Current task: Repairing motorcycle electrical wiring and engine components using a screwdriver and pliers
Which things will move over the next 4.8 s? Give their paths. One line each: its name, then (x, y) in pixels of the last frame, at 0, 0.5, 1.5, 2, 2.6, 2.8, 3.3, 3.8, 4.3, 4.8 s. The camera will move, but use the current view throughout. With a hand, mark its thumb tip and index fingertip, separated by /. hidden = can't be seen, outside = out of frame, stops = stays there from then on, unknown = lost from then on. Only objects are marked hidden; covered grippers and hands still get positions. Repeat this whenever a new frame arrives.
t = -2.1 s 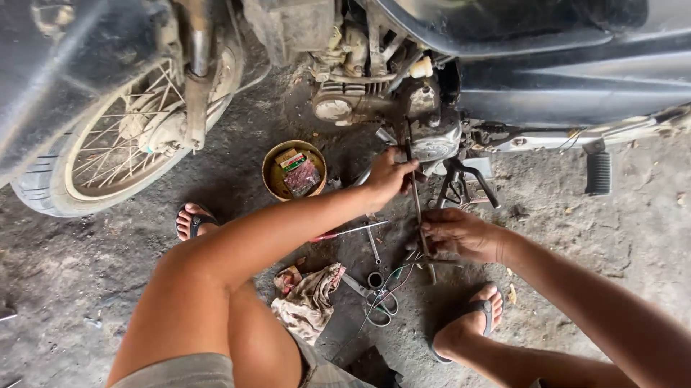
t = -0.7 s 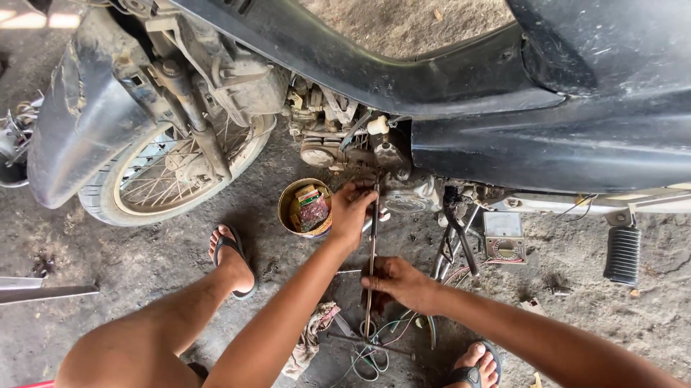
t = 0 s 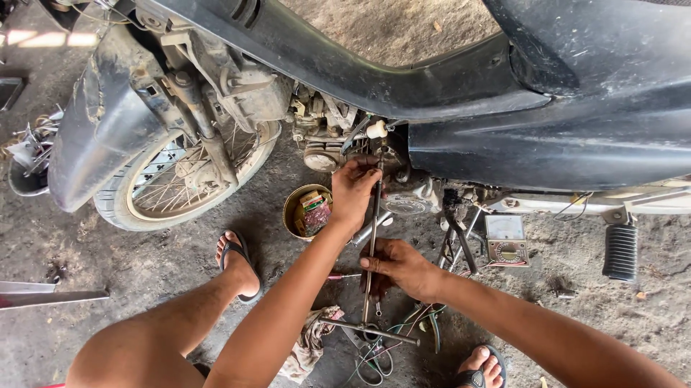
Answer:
metal T-handle socket wrench: (373, 242) (374, 236) (377, 231) (378, 228) (379, 226) (378, 224) (379, 226) (373, 222) (383, 227) (378, 231)
left hand: (381, 170)/(378, 163) (377, 171)/(381, 173) (394, 180)/(392, 185) (389, 191)/(388, 189) (390, 186)/(382, 178) (397, 186)/(381, 184) (391, 193)/(391, 188) (391, 190)/(373, 173) (357, 200)/(353, 207) (373, 309)/(382, 277)
right hand: (361, 263)/(362, 262) (363, 248)/(363, 256) (365, 234)/(366, 236) (366, 233)/(368, 235) (368, 235)/(369, 235) (367, 235)/(366, 235) (372, 233)/(372, 234) (369, 235)/(368, 232) (373, 226)/(374, 233) (370, 227)/(368, 229)

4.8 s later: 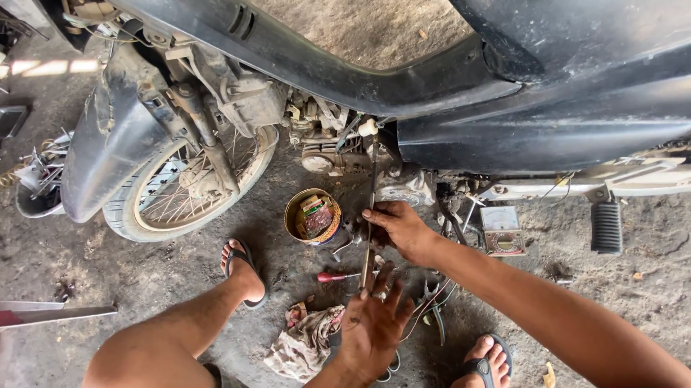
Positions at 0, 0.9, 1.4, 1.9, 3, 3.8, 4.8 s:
metal T-handle socket wrench: (370, 220) (371, 223) (365, 220) (365, 220) (423, 248) stops
left hand: (369, 293)/(378, 265) (317, 263)/(323, 288) (303, 260)/(309, 291) (305, 261)/(310, 290) (376, 283)/(375, 306) (402, 295)/(411, 308) (461, 300)/(453, 324)
right hand: (363, 216)/(361, 220) (356, 289)/(388, 295) (357, 278)/(374, 288) (362, 281)/(367, 289) (418, 236)/(412, 247) (422, 232)/(418, 246) (453, 292)/(420, 267)

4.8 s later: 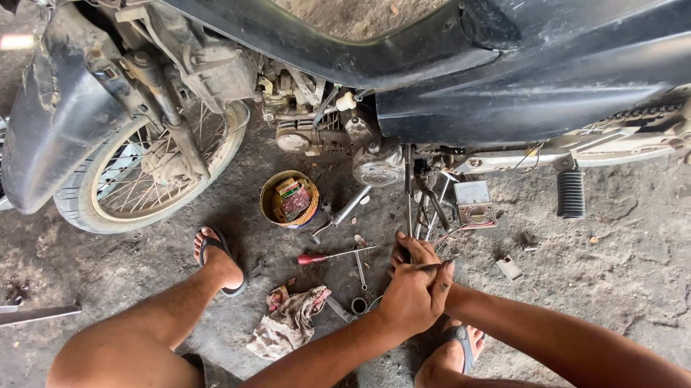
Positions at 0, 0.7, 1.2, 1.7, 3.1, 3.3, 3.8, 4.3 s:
metal T-handle socket wrench: (409, 216) (378, 253) (375, 241) (373, 242) (371, 233) (370, 233) (376, 235) (373, 241)
left hand: (449, 268)/(441, 293) (365, 210)/(371, 203) (371, 195)/(372, 185) (370, 195)/(371, 186) (384, 241)/(396, 254) (421, 251)/(409, 273) (399, 251)/(400, 235) (385, 299)/(389, 301)
right hand: (440, 263)/(406, 242) (372, 282)/(375, 298) (367, 274)/(371, 278) (371, 280)/(375, 278) (372, 268)/(371, 273) (371, 268)/(369, 274) (375, 261)/(373, 276) (366, 286)/(366, 295)

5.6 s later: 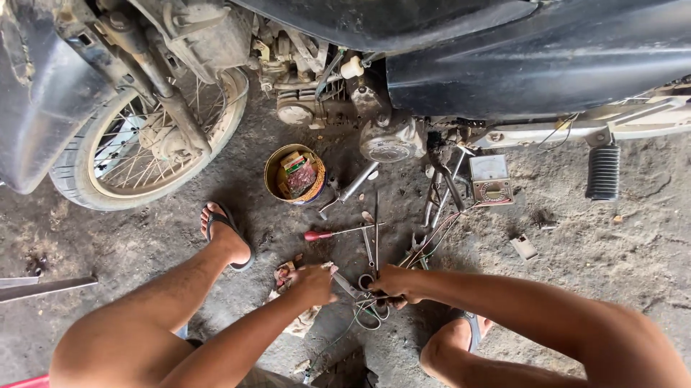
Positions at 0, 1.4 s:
stained cloth rag: (301, 296) (366, 214)
left hand: (330, 302)/(321, 285) (345, 195)/(344, 178)
right hand: (368, 287)/(375, 294) (359, 202)/(350, 189)

